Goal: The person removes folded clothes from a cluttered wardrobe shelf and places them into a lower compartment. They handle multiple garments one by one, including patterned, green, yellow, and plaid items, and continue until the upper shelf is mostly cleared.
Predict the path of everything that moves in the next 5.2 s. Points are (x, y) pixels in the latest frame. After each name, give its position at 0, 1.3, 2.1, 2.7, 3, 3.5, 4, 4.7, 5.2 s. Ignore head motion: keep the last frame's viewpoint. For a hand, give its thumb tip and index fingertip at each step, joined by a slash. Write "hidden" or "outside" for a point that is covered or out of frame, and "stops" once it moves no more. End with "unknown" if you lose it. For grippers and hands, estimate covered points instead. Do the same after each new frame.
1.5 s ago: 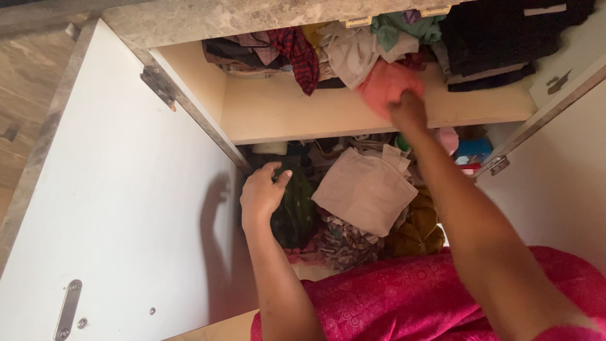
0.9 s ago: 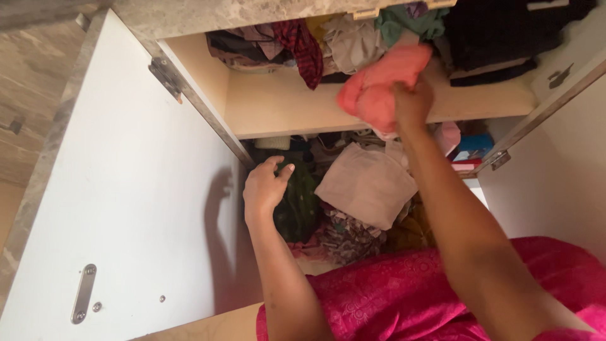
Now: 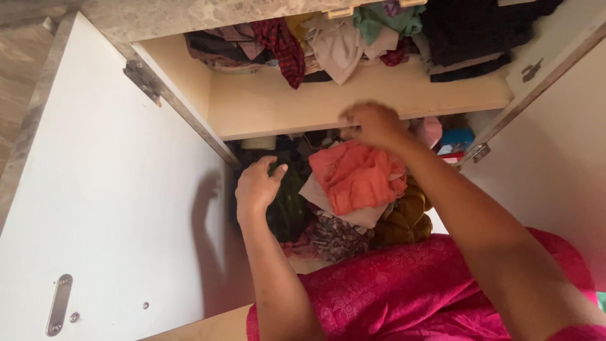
beige garment: (341, 47) (331, 93) (326, 108) (259, 202) (264, 199) (298, 233) stops
orange-tan garment: hidden hidden hidden hidden hidden hidden hidden (349, 82) (328, 113)
left hand: (284, 167)/(272, 158) (323, 151)/(312, 124) (305, 153)/(283, 130) (276, 180)/(258, 157) (289, 174)/(277, 153) (294, 173)/(282, 154) (296, 170)/(283, 151) (300, 144)/(294, 130) (301, 148)/(289, 117)
right hand: (346, 137)/(343, 119) (308, 187)/(308, 186) (326, 94)/(333, 71) (272, 186)/(277, 161) (316, 105)/(327, 82) (364, 59)/(371, 55) (349, 9)/outside (318, 180)/(318, 177) (345, 94)/(378, 81)

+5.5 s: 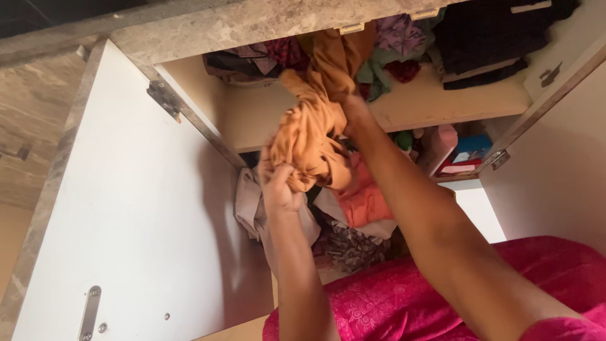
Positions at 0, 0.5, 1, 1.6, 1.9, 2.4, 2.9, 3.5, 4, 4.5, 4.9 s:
orange-tan garment: (314, 133) (244, 186) (264, 197) (263, 192) (263, 192) (268, 201) (268, 201) (268, 201) hidden hidden hidden
lilac patterned garment: (400, 34) (400, 34) (400, 34) (400, 34) (384, 32) (327, 111) (277, 180) (273, 204) (304, 227) stops
mint green garment: (379, 71) (379, 71) (379, 71) (379, 71) (379, 71) (379, 71) (379, 71) (379, 71) (396, 38) (283, 142) (261, 195)
left hand: (292, 164)/(276, 129) (195, 192)/(167, 169) (296, 182)/(284, 184) (319, 176)/(311, 162) (309, 178)/(299, 166) (305, 165)/(260, 125) (265, 178)/(222, 154) (277, 179)/(262, 180) (266, 157)/(253, 152) (265, 156)/(236, 141) (268, 184)/(260, 168)
right hand: (329, 94)/(320, 84) (278, 160)/(271, 151) (299, 208)/(298, 193) (394, 64)/(391, 38) (392, 32)/(395, 14) (310, 143)/(296, 140) (284, 167)/(277, 141) (327, 127)/(323, 107) (385, 55)/(386, 45) (290, 170)/(285, 153) (337, 147)/(338, 129)

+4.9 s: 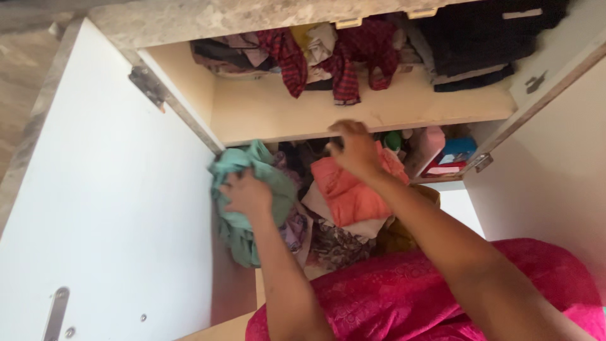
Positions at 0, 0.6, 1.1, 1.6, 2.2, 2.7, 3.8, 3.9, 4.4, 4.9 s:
mint green garment: (248, 197) (241, 256) stops
red plaid garment: (287, 60) (287, 60) (298, 55) (278, 150) (215, 169) (252, 183) (228, 182) (228, 182) hidden hidden
red plaid garment: (373, 49) (373, 49) (373, 49) (373, 49) (373, 49) (373, 49) (305, 143) (288, 189) (235, 186) (257, 196)
left hand: (257, 182)/(249, 166) (265, 155)/(258, 144) (280, 155)/(271, 137) (250, 162)/(253, 149) (193, 189)/(145, 157) (265, 188)/(245, 160) (297, 167)/(266, 134) (288, 168)/(262, 140) (210, 174)/(163, 164) (274, 177)/(257, 167)
right hand: (330, 146)/(331, 127) (327, 118)/(334, 87) (333, 109)/(330, 92) (302, 150)/(306, 148) (280, 141)/(281, 143) (321, 121)/(320, 119) (297, 253)/(297, 255) (298, 279)/(301, 289) (269, 202)/(261, 178) (292, 206)/(281, 198)

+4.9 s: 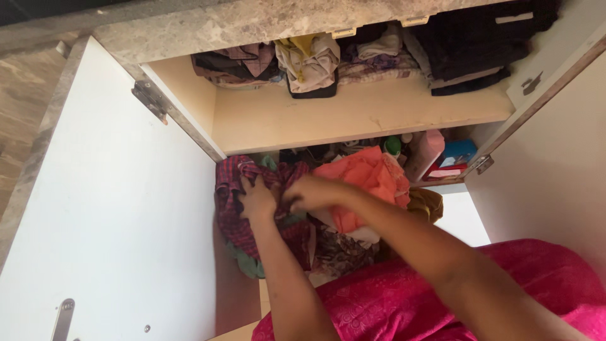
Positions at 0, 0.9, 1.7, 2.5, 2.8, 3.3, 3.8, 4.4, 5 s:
red plaid garment: (260, 204) (263, 278) (263, 278) (263, 278) (263, 278) (263, 278) (263, 278) (263, 278) hidden
yellow garment: (300, 45) (284, 52) (297, 138) (255, 188) (282, 198) (313, 247) stops
crumpled off-white garment: (311, 63) (311, 63) hidden (300, 118) (308, 123) (322, 152) (278, 213) (281, 210) (252, 234)
left hand: (276, 184)/(259, 175) (257, 162)/(248, 161) (290, 163)/(291, 147) (282, 211)/(255, 178) (293, 212)/(284, 190) (307, 189)/(278, 179) (219, 224)/(183, 203) (326, 207)/(307, 182) (307, 138)/(301, 133)
right hand: (295, 212)/(284, 204) (287, 46)/(289, 28) (336, 160)/(337, 166) (320, 137)/(309, 116) (342, 127)/(330, 114) (357, 136)/(351, 121) (297, 240)/(257, 216) (362, 140)/(349, 140) (431, 135)/(420, 120)

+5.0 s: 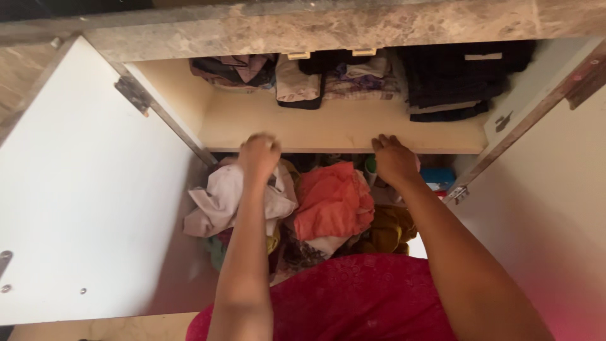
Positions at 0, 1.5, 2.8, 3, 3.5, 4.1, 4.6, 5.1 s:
folded pale pink cloth: (296, 81) (294, 128) (259, 187) (258, 185) (267, 194) stops
folded dark gray cloth: (299, 103) (315, 155) (295, 133) (295, 133) (270, 142) (224, 187) (222, 187) (223, 173)
small black garment: (324, 63) (324, 63) (324, 63) (324, 63) (324, 63) (324, 63) (320, 92) (236, 162)
left hand: (274, 143)/(272, 139) (293, 145)/(271, 144) (263, 197)/(251, 181) (266, 198)/(251, 178) (238, 165)/(249, 160) (217, 187)/(214, 170) (252, 198)/(236, 178) (248, 172)/(238, 151)
right hand: (383, 156)/(376, 141) (366, 156)/(372, 147) (321, 172)/(325, 173) (318, 167)/(322, 169) (283, 173)/(282, 154) (306, 166)/(302, 148) (311, 144)/(315, 123) (220, 191)/(213, 182)

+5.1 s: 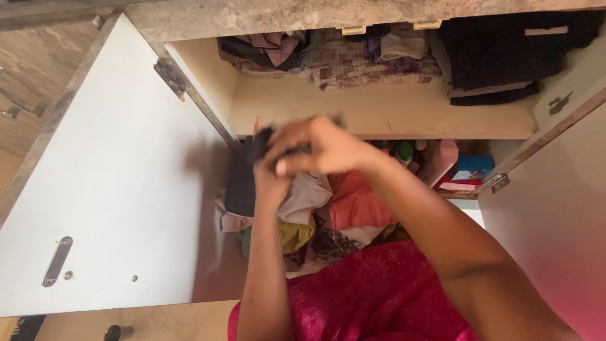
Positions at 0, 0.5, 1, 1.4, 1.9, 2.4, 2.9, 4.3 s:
small black garment: (284, 144) (247, 184) (261, 181) (269, 187) stops
purple and gray printed garment: (398, 47) (398, 47) (398, 47) (398, 47) (398, 47) (388, 48) (305, 126) (348, 191)
left hand: (297, 154)/(288, 132) (251, 182)/(230, 142) (284, 170)/(271, 157) (272, 151)/(269, 144) (268, 143)/(265, 136) (268, 140)/(262, 134) (288, 148)/(276, 143) (272, 146)/(260, 132)
right hand: (281, 172)/(271, 162) (327, 162)/(323, 143) (366, 129)/(369, 98) (369, 106)/(379, 82) (362, 66)/(363, 48) (376, 55)/(385, 51) (324, 168)/(314, 156) (318, 92)/(320, 66)

